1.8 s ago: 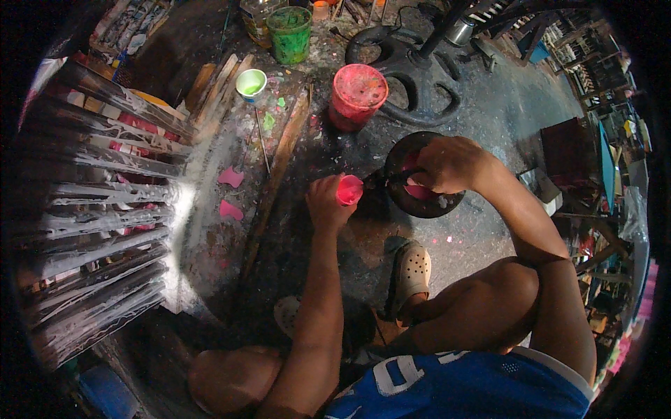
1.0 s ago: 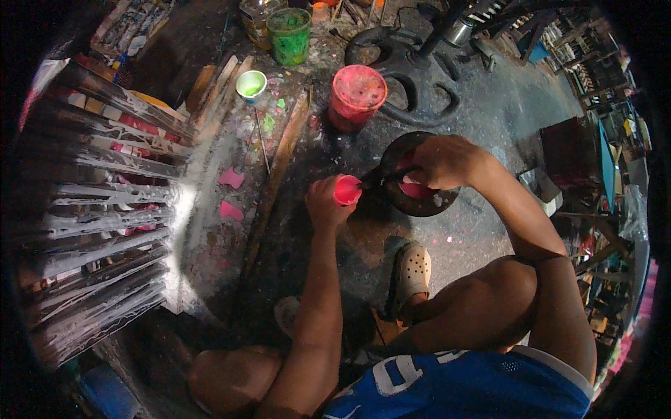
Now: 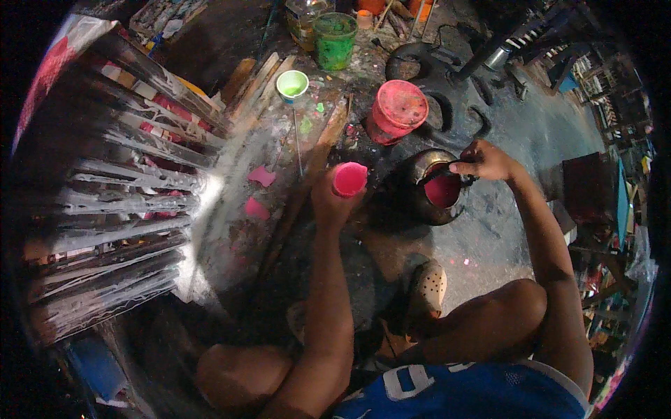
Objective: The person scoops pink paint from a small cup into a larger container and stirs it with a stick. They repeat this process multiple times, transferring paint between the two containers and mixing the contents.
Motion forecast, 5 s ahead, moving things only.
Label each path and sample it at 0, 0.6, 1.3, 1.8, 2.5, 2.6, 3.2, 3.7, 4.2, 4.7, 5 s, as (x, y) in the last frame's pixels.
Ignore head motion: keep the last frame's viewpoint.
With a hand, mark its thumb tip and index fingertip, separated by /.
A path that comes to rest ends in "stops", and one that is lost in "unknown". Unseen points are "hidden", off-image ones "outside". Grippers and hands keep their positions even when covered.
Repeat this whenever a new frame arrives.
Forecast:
small pink paint cup: (349, 179) (303, 168) (292, 165) (359, 152) (413, 165) (411, 165) (420, 168) stops
thin stirring stick: (298, 142) (298, 142) (324, 136) (439, 141) (496, 137) (503, 144) (503, 147) (504, 150) (507, 152) (506, 150) (499, 149)
left hand: (364, 188)/(346, 167) (320, 172)/(294, 155) (317, 171)/(289, 152) (378, 166)/(358, 133) (429, 183)/(416, 139) (428, 181)/(416, 141) (432, 181)/(423, 150) stops
right hand: (451, 169)/(468, 171) (323, 160)/(328, 152) (356, 160)/(360, 153) (488, 143)/(506, 146) (463, 134)/(468, 136) (463, 140)/(473, 145) (455, 147)/(469, 148) (456, 145)/(467, 149) (458, 149)/(467, 153) stops

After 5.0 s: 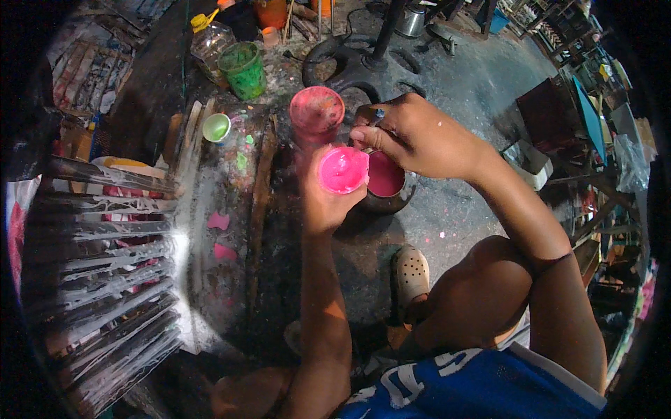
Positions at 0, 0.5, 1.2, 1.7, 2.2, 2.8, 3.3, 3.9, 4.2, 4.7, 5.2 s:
thin stirring stick: (361, 141) (351, 152) (355, 155) (355, 141) (356, 150) (354, 154) (348, 142) (348, 145) (352, 144) (365, 151) (353, 149)
right hand: (351, 144)/(376, 143) (345, 157)/(374, 157) (347, 156)/(377, 156) (347, 145)/(370, 141) (345, 151)/(368, 149) (350, 155)/(367, 151) (345, 148)/(364, 146) (344, 150)/(365, 148) (348, 151)/(370, 151) (357, 149)/(379, 148) (359, 153)/(367, 149)

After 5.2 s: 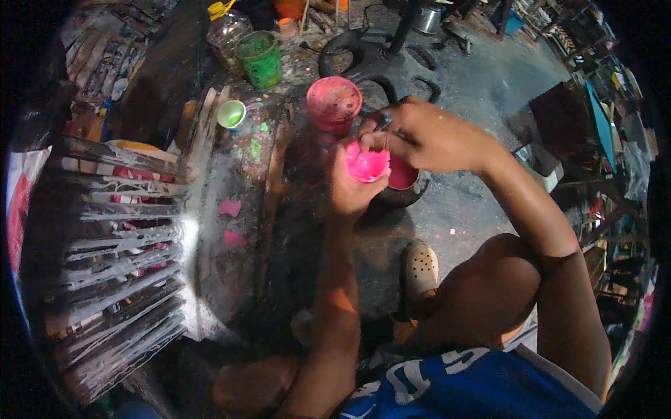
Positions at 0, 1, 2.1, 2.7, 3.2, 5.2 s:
small pink paint cup: (367, 161) (359, 161) (360, 160) (356, 154) (365, 152) (378, 151)
thin stirring stick: (372, 137) (381, 142) (372, 133) (446, 119) (430, 136) (431, 141)
left hand: (388, 172)/(362, 139) (383, 170)/(360, 142) (381, 168)/(355, 140) (371, 166)/(355, 133) (368, 167)/(371, 135) (372, 154)/(391, 132)
right hand: (378, 141)/(385, 138) (376, 144)/(386, 141) (369, 136)/(376, 133) (454, 94)/(448, 113) (430, 121)/(429, 134) (434, 137)/(431, 134)

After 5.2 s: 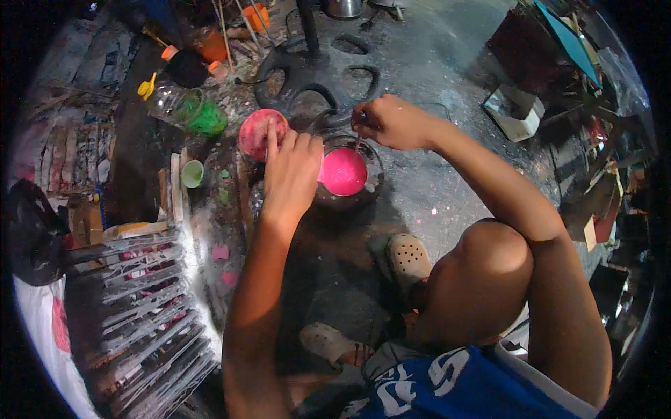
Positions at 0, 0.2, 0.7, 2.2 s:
small pink paint cup: (312, 164) (307, 159) (321, 165) (224, 218)
thin stirring stick: (359, 136) (349, 141) hidden (343, 170)
left hand: (309, 170)/(317, 143) (311, 169)/(315, 136) (321, 177)/(327, 146) (241, 220)/(220, 209)
right hand: (357, 132)/(357, 128) (353, 140)/(353, 137) (358, 148)/(354, 142) (354, 159)/(354, 157)

